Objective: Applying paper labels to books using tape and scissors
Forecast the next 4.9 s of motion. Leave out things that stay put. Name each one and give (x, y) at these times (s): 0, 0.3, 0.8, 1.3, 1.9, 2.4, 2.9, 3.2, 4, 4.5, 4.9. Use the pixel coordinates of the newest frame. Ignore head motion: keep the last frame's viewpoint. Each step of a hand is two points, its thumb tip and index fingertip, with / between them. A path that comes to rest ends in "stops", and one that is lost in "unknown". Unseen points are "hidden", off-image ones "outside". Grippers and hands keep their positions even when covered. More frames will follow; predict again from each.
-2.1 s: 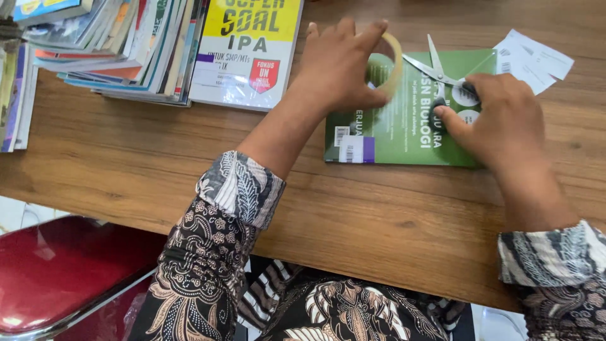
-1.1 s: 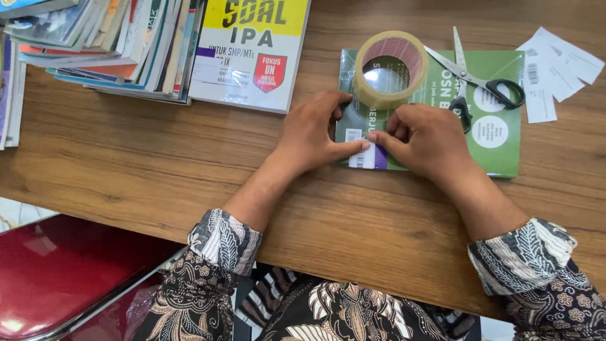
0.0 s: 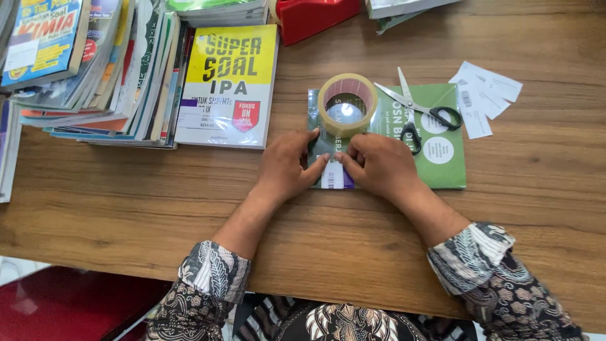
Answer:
clear packing tape roll: (347, 104) (347, 104) (347, 104) (347, 104) (347, 104) (347, 104) (344, 95) (344, 53) stops
green OSN Biologi book: (386, 136) (386, 136) (386, 136) (386, 136) (386, 136) (386, 136) (386, 136) (386, 136) (384, 130) (364, 131) (353, 143)
left hand: (325, 157)/(318, 130) (324, 163)/(321, 131) (327, 164)/(317, 131) (326, 179)/(317, 128) (327, 164)/(319, 136) (319, 153)/(319, 133) (336, 192)/(325, 138) (331, 194)/(328, 138) (333, 181)/(335, 151) (310, 160)/(319, 159) (300, 155)/(293, 132)
right hand: (340, 161)/(355, 160) (346, 163)/(358, 159) (342, 166)/(355, 160) (339, 175)/(350, 162) (342, 162)/(354, 158) (344, 167)/(350, 158) (349, 122)/(348, 112) (350, 80)/(342, 69) (345, 179)/(343, 153) (353, 186)/(362, 148) (403, 163)/(403, 147)

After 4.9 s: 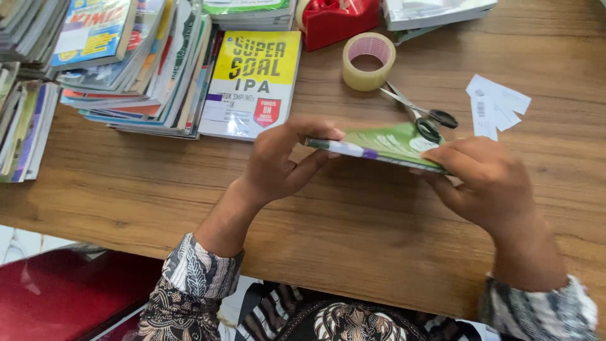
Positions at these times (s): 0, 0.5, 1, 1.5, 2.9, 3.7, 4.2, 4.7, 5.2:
green OSN Biologi book: (381, 147) (430, 194) (412, 185) (414, 186) (412, 185) (415, 189) (412, 191) (414, 190) (411, 179)
left hand: (332, 154)/(330, 130) (357, 135)/(355, 121) (358, 132)/(357, 128) (354, 134)/(359, 127) (355, 125)/(360, 129) (359, 167)/(362, 124) (356, 149)/(363, 131) (352, 167)/(358, 126) (341, 125)/(348, 128)
right hand: (427, 169)/(429, 153) (467, 145)/(482, 112) (366, 155)/(370, 122) (369, 135)/(374, 131) (362, 157)/(380, 130) (367, 164)/(379, 132) (373, 144)/(379, 135) (380, 141)/(379, 125) (383, 169)/(398, 140)

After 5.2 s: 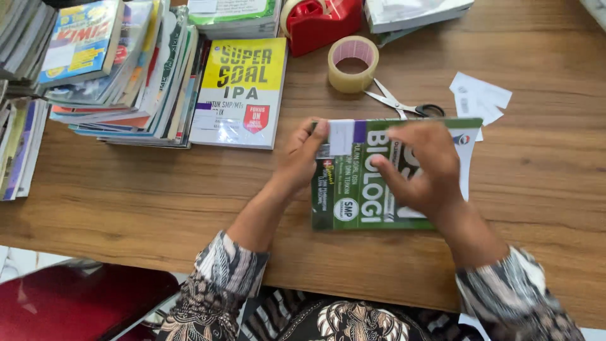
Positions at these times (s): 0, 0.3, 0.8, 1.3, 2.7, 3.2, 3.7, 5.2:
green OSN Biologi book: (393, 174) (411, 87) (413, 76) (418, 72) (240, 81) (227, 97) stops
Ensiklopedia Sains book: (417, 9) (417, 9) (417, 9) (417, 9) (417, 9) (417, 9) (417, 9) outside
left hand: (324, 123)/(332, 126) (349, 148)/(347, 130) (428, 223)/(407, 180) (333, 132)/(347, 117) (242, 128)/(222, 107) (320, 139)/(324, 120) (387, 145)/(398, 127) (379, 48)/(368, 13)
right hand: (366, 166)/(380, 137) (400, 185)/(396, 162) (505, 110)/(447, 82) (442, 141)/(483, 108) (274, 130)/(288, 97) (322, 145)/(324, 120) (388, 149)/(390, 121) outside/(424, 15)

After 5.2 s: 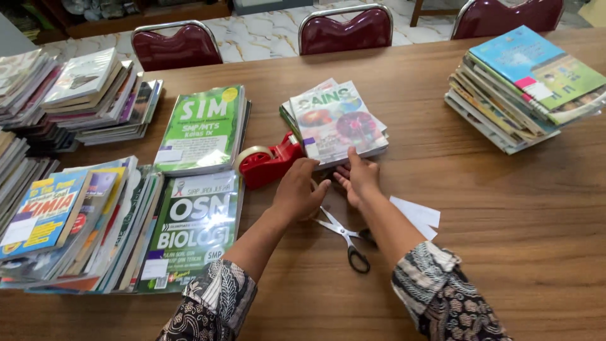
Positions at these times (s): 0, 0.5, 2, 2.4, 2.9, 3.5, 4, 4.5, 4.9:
Ensiklopedia Sains book: (338, 123) (344, 133) (318, 308) (331, 298) (329, 294) (328, 297) (329, 291) (329, 293) (336, 278)
left hand: (328, 185)/(317, 163) (323, 172)/(312, 160) (305, 282)/(277, 247) (315, 279)/(294, 246) (299, 253)/(281, 236) (294, 264)/(282, 243) (292, 264)/(279, 241) (280, 258)/(279, 241) (275, 255)/(290, 243)
right hand: (351, 147)/(361, 159) (353, 151)/(357, 160) (358, 315)/(363, 289) (348, 286)/(364, 259) (360, 279)/(370, 259) (362, 283)/(371, 262) (361, 282)/(369, 261) (362, 285)/(373, 262) (368, 277)/(361, 277)

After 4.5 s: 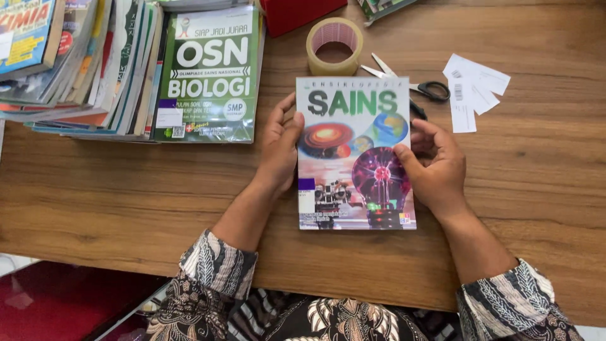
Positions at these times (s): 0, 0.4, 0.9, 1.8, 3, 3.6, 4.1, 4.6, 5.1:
Ensiklopedia Sains book: (355, 153) (368, 135) (375, 128) (369, 141) (345, 163) stops
white barcode label: (461, 106) (461, 106) (461, 106) (461, 106) (477, 88) (489, 85) (499, 98) (487, 95) (482, 122)
white barcode label: (479, 95) (479, 95) (479, 95) (479, 95) (479, 95) (479, 95) (498, 67) (498, 72) (494, 73)
white barcode label: (483, 74) (483, 74) (483, 74) (483, 74) (483, 74) (483, 74) (494, 55) (488, 78) (488, 78)
left hand: (296, 112)/(295, 92) (290, 107)/(308, 94) (299, 125)/(326, 121) (319, 127)/(321, 110) (452, 70)/(460, 52) (451, 83)/(446, 63) (446, 84)/(469, 50) (447, 87)/(452, 83) (448, 71)/(466, 61)
right hand: (395, 147)/(413, 122) (411, 135)/(399, 136) (438, 135)/(414, 140) (418, 140)/(412, 133) (481, 109)/(486, 93) (497, 91)/(499, 79) (508, 100)/(505, 86) (484, 98)/(486, 94) (512, 88)/(516, 79)

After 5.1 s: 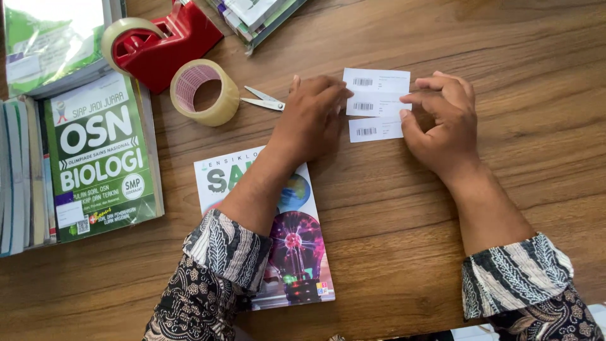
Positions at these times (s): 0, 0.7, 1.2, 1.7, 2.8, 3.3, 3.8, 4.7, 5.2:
Ensiklopedia Sains book: (266, 227) (283, 239) (295, 233) (294, 231) (305, 250) (305, 248) (298, 223) (291, 218) (291, 216)
white barcode label: (378, 105) (364, 152) stops
left hand: (335, 111)/(348, 98) (208, 207)/(206, 188) (199, 199)/(202, 182) (207, 196)/(206, 184) (246, 326)/(226, 234) (247, 322)/(224, 233) (220, 230)/(203, 193) (172, 224)/(171, 191) (213, 187)/(207, 176)
right hand: (404, 111)/(403, 102) (315, 213)/(313, 194) (306, 216)/(315, 182) (306, 215)/(314, 183) (302, 211)/(293, 185) (301, 211)/(298, 185) (315, 197)/(317, 172) (322, 246)/(311, 219) (323, 235)/(313, 209)

